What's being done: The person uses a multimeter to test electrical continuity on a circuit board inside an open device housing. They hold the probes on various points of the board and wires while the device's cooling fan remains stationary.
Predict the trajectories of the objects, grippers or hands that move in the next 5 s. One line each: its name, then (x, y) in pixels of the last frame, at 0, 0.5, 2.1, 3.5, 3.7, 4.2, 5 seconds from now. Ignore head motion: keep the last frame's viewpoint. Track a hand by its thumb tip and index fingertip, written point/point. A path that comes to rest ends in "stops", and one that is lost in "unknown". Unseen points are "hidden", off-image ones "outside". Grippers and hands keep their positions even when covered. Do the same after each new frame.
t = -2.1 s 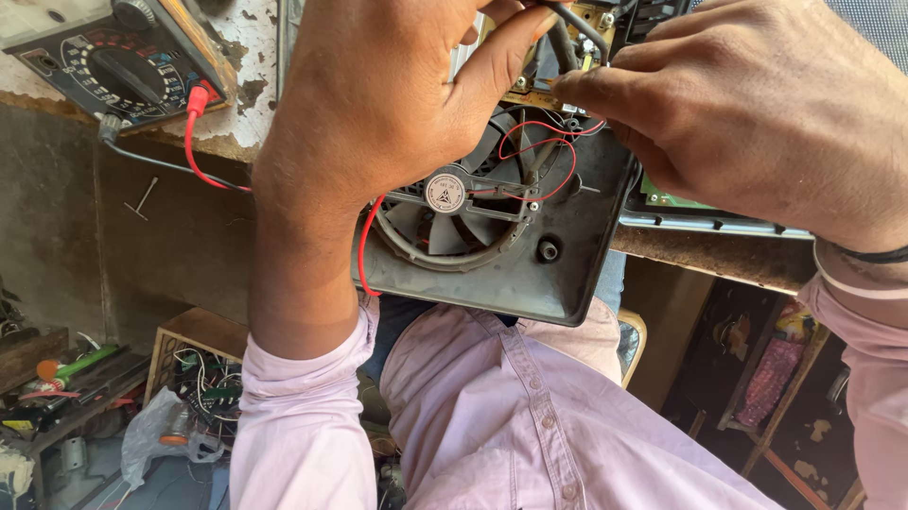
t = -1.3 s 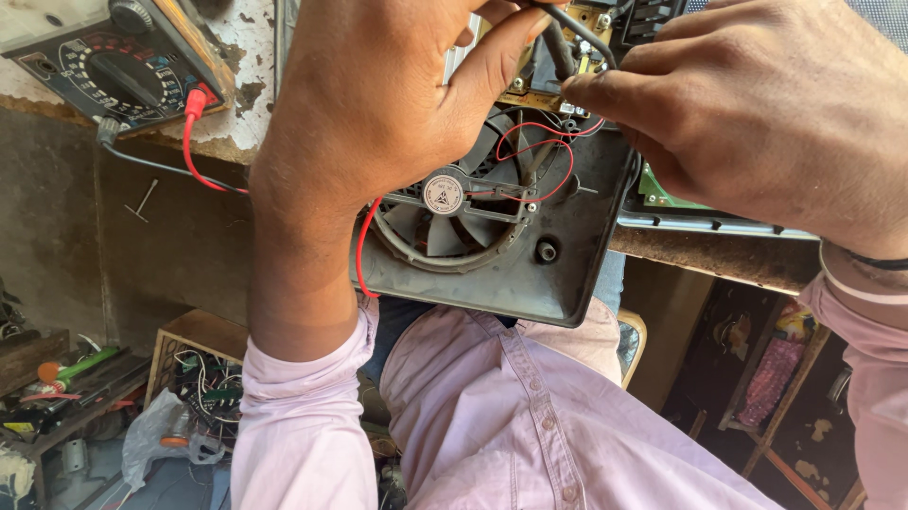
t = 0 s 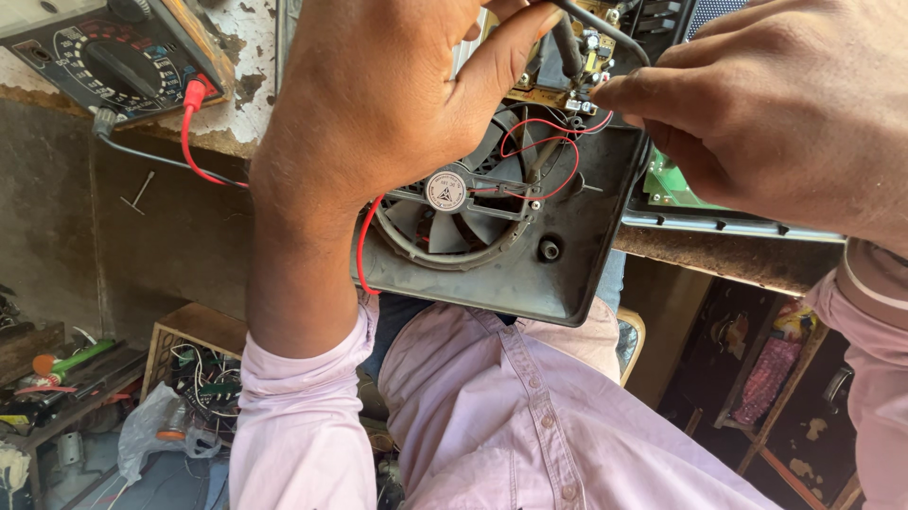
yellow tweezers: hidden hidden hidden (624, 88) (617, 65) (615, 68) (628, 74)
right hand: (647, 127)/(611, 96) (651, 126)/(613, 95) (643, 127)/(609, 102) (656, 97)/(622, 79) (661, 89)/(631, 71) (655, 88)/(626, 70) (654, 78)/(625, 58)

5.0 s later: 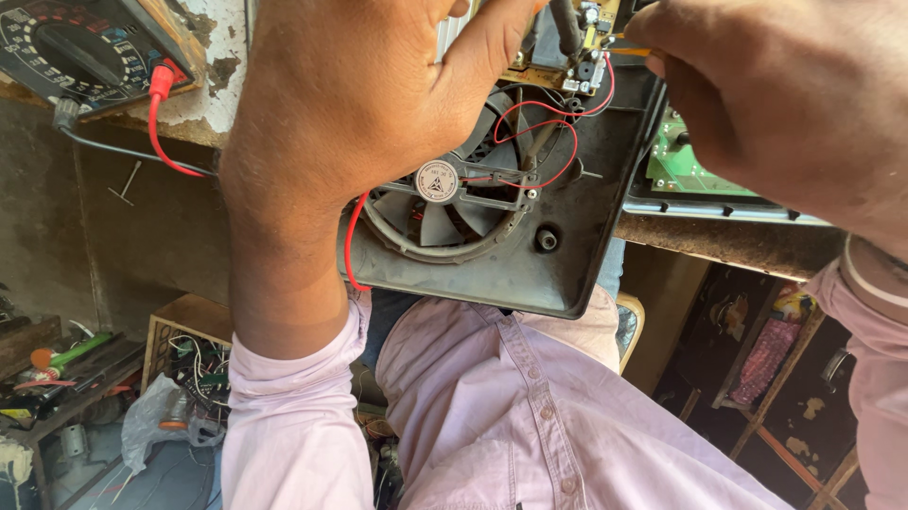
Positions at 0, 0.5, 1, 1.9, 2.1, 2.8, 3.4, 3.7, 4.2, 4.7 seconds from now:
right hand: (662, 56)/(630, 35) (652, 64)/(622, 35) (654, 67)/(627, 47) (685, 78)/(657, 67) (685, 81)/(666, 74) (661, 54)/(655, 66) (657, 74)/(633, 58) (657, 78)/(631, 60) (657, 73)/(636, 54) (655, 72)/(626, 57)

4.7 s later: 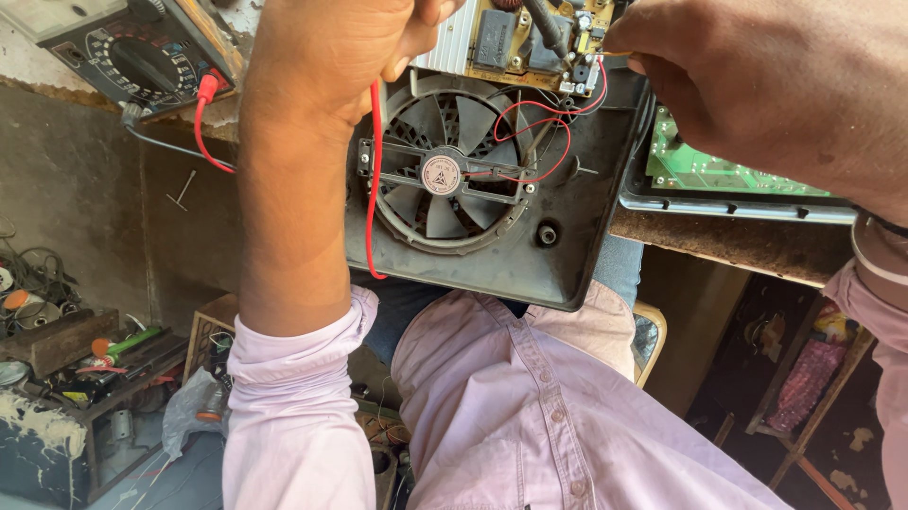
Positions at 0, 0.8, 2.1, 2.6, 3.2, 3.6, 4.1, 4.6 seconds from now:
multimeter test probes with leads: (545, 23) (536, 27) hidden (486, 4) (509, 18) (518, 30) (496, 31) (451, 45)
left hand: outside/(424, 12) outside/(459, 12) unknown
right hand: (638, 68)/(612, 56) (580, 113)/(532, 75) (554, 120)/(514, 95) (561, 133)/(542, 106) (589, 142)/(521, 72) (592, 140)/(533, 81) (596, 129)/(553, 83) (593, 131)/(561, 90)

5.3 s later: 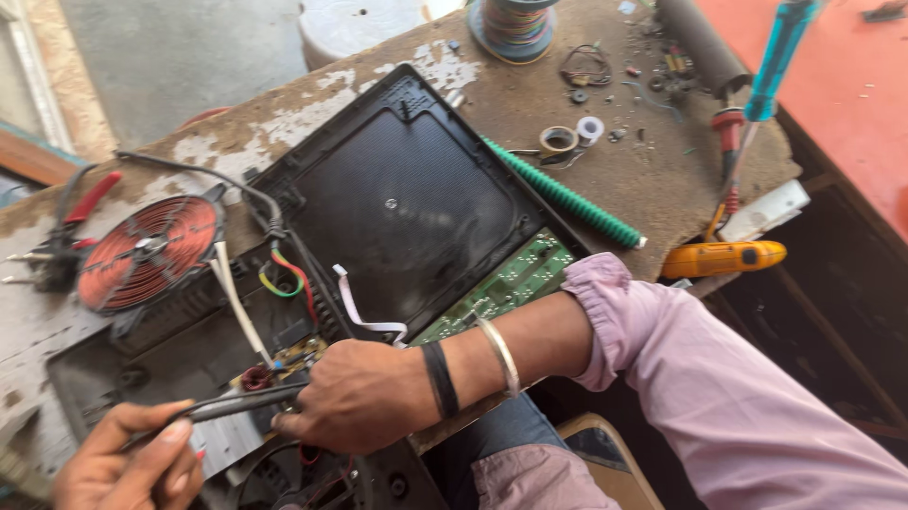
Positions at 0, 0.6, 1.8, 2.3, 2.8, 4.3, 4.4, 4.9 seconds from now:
left hand: (179, 437)/(182, 422) (182, 431)/(192, 418) (182, 429)/(191, 419) (181, 431)/(191, 418) (180, 434)/(188, 416) (183, 423)/(190, 407) (184, 422)/(190, 406) (173, 419)/(176, 408)
right hand: (313, 429)/(291, 417) (323, 430)/(285, 416) (316, 432)/(280, 416) (316, 430)/(279, 415) (317, 425)/(293, 412) (315, 422)/(291, 414) (309, 417)/(286, 409) (319, 407)/(287, 398)

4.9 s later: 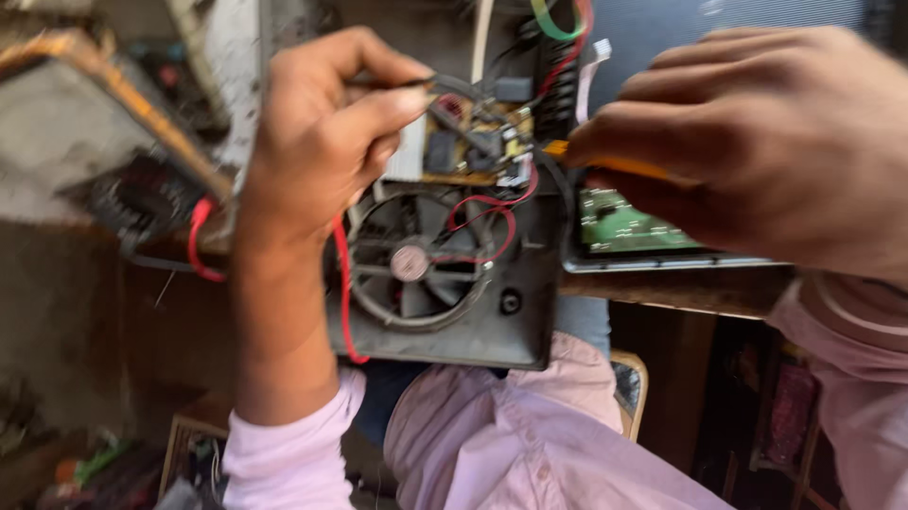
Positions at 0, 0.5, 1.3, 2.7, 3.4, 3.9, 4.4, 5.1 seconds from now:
multimeter test probes with leads: (457, 125) (445, 133) (446, 130) (452, 129) (450, 127) (445, 124) (443, 124) (432, 126)
yellow tweezers: (603, 160) (630, 161) (576, 53) (543, 134) (534, 134) (538, 131) (554, 177) (572, 98)
left hand: (411, 99)/(416, 89) (409, 104)/(414, 97) (406, 102)/(410, 94) (410, 99)/(419, 102) (409, 97)/(410, 112) (405, 89)/(393, 127) (402, 89)/(387, 132) (392, 94)/(378, 132)
right hand: (600, 191)/(571, 154) (602, 179)/(571, 171) (603, 74)/(582, 71) (577, 147)/(540, 142) (567, 150)/(531, 148) (589, 147)/(542, 143) (581, 157)/(550, 133) (603, 158)/(578, 127)

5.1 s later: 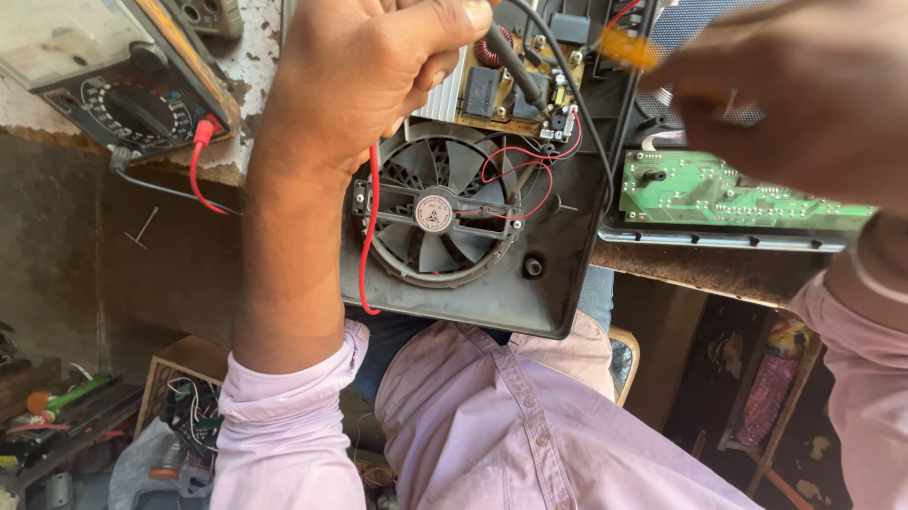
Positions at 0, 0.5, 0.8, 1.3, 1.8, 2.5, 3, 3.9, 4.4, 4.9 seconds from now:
multimeter test probes with leads: (511, 60) (515, 62) (518, 64) (518, 70) (522, 69) (520, 72) (519, 71) (512, 92) stops
yellow tweezers: (645, 60) (640, 81) (633, 81) (620, 75) (614, 75) (596, 93) (591, 98) hidden hidden hidden
left hand: (472, 14)/(447, 59) (481, 16)/(455, 67) (479, 17)/(442, 70) (479, 18)/(448, 73) (458, 49)/(453, 69) (481, 30)/(456, 72) (474, 26)/(451, 60) (473, 57)/(477, 46) stops
right hand: (670, 130)/(647, 93) (654, 97)/(634, 71) (630, 102)/(615, 73) (619, 88)/(613, 67) (612, 88)/(605, 74) (610, 101)/(596, 85) (624, 101)/(602, 99) (638, 119)/(621, 117) (646, 114)/(612, 112) (641, 115)/(604, 111)

